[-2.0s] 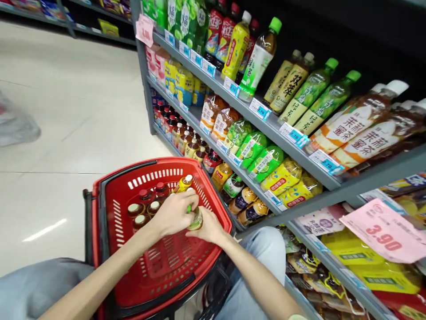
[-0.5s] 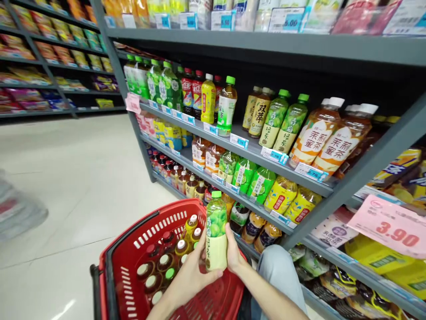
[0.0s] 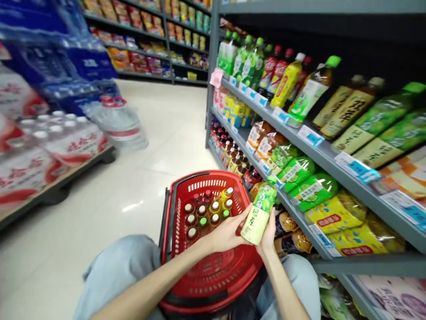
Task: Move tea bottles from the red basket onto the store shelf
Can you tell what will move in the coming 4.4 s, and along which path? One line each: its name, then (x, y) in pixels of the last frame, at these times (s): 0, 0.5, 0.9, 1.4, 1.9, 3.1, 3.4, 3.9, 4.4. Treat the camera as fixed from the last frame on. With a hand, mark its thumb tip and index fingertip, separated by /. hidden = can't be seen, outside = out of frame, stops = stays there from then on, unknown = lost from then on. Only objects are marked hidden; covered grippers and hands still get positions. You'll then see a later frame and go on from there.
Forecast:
green plum tea bottle with green cap: (260, 212) (256, 210) (254, 206) (261, 206) (263, 208) (261, 206) (266, 207) (266, 204) (267, 212)
left hand: (253, 244)/(253, 204) (243, 242)/(247, 204) (230, 215)/(238, 204) (241, 227)/(246, 214) (244, 233)/(251, 218) (243, 226)/(248, 215) (249, 225)/(250, 214) (252, 221)/(252, 215) (248, 217)/(254, 234)
right hand: (270, 208)/(249, 210) (267, 208)/(251, 204) (266, 209)/(250, 209) (273, 206)/(260, 204) (269, 205)/(256, 202) (261, 202)/(259, 200) (283, 204)/(258, 199) (283, 200)/(266, 195) (292, 202)/(276, 192)

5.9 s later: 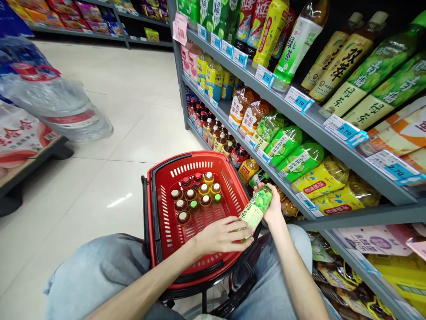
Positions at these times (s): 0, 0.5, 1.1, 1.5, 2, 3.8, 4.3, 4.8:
green plum tea bottle with green cap: (256, 210) (256, 206) (240, 188) (239, 189) (245, 194) (422, 22) (412, 63) (407, 87)
left hand: (243, 239)/(254, 246) (243, 244)/(245, 251) (227, 203)/(214, 197) (218, 196)/(213, 199) (222, 194)/(228, 196) outside/(402, 13) unknown
right hand: (266, 184)/(265, 185) (265, 184)/(264, 184) (268, 174)/(262, 169) (265, 178)/(264, 175) (269, 187)/(271, 179) (225, 209)/(222, 200) (230, 209)/(229, 202) (229, 214)/(229, 206)

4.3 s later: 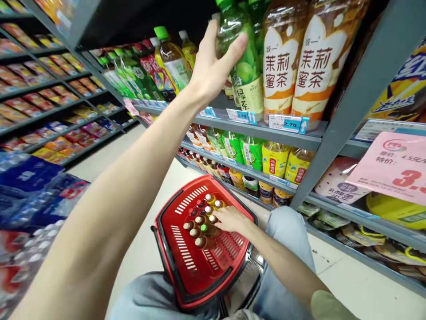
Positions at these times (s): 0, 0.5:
green plum tea bottle with green cap: (211, 57) (246, 60)

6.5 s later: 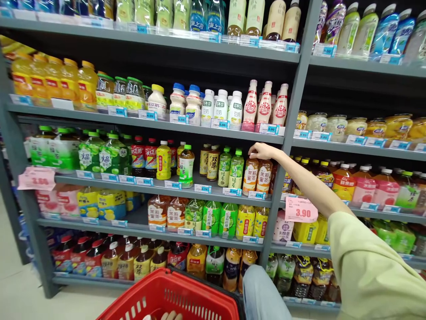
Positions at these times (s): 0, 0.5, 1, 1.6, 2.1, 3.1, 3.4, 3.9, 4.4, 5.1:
green plum tea bottle with green cap: hidden hidden hidden outside outside outside outside (226, 319) outside outside
right hand: (251, 157)/(248, 156) (252, 157)/(248, 155) (240, 169)/(237, 167) outside outside outside (222, 294)/(212, 310) (220, 290)/(216, 299) (221, 287)/(213, 310) (213, 300)/(210, 308)

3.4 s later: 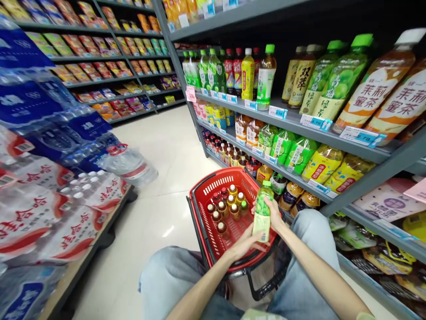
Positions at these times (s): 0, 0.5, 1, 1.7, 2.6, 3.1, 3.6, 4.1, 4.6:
left hand: (261, 230)/(264, 221) (269, 232)/(268, 220) (262, 221)/(266, 217) (265, 227)/(259, 224) (266, 225)/(271, 226) (266, 225)/(266, 222) stops
right hand: (264, 197)/(256, 200) (264, 194)/(261, 196) (266, 193)/(257, 200) (258, 195)/(256, 198) (258, 197)/(253, 200) (253, 201)/(255, 198) stops

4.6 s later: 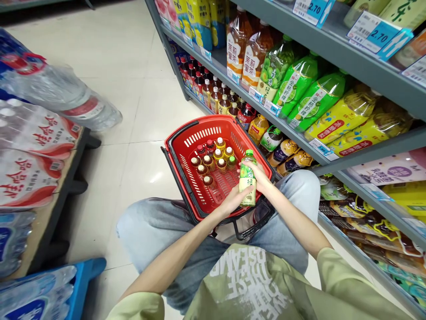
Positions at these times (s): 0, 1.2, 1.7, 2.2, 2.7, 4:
green plum tea bottle with green cap: (248, 179) (248, 178) (249, 177) (250, 177) (250, 178) (255, 173)
left hand: (255, 185)/(254, 183) (257, 191)/(253, 181) (256, 192)/(249, 179) (258, 189)/(255, 177) (250, 196)/(252, 183) (254, 189)/(256, 178)
right hand: (242, 163)/(244, 162) (241, 163)/(246, 161) (246, 160)/(244, 159) (251, 158)/(243, 155) (251, 159)/(244, 160) (255, 153)/(253, 151)

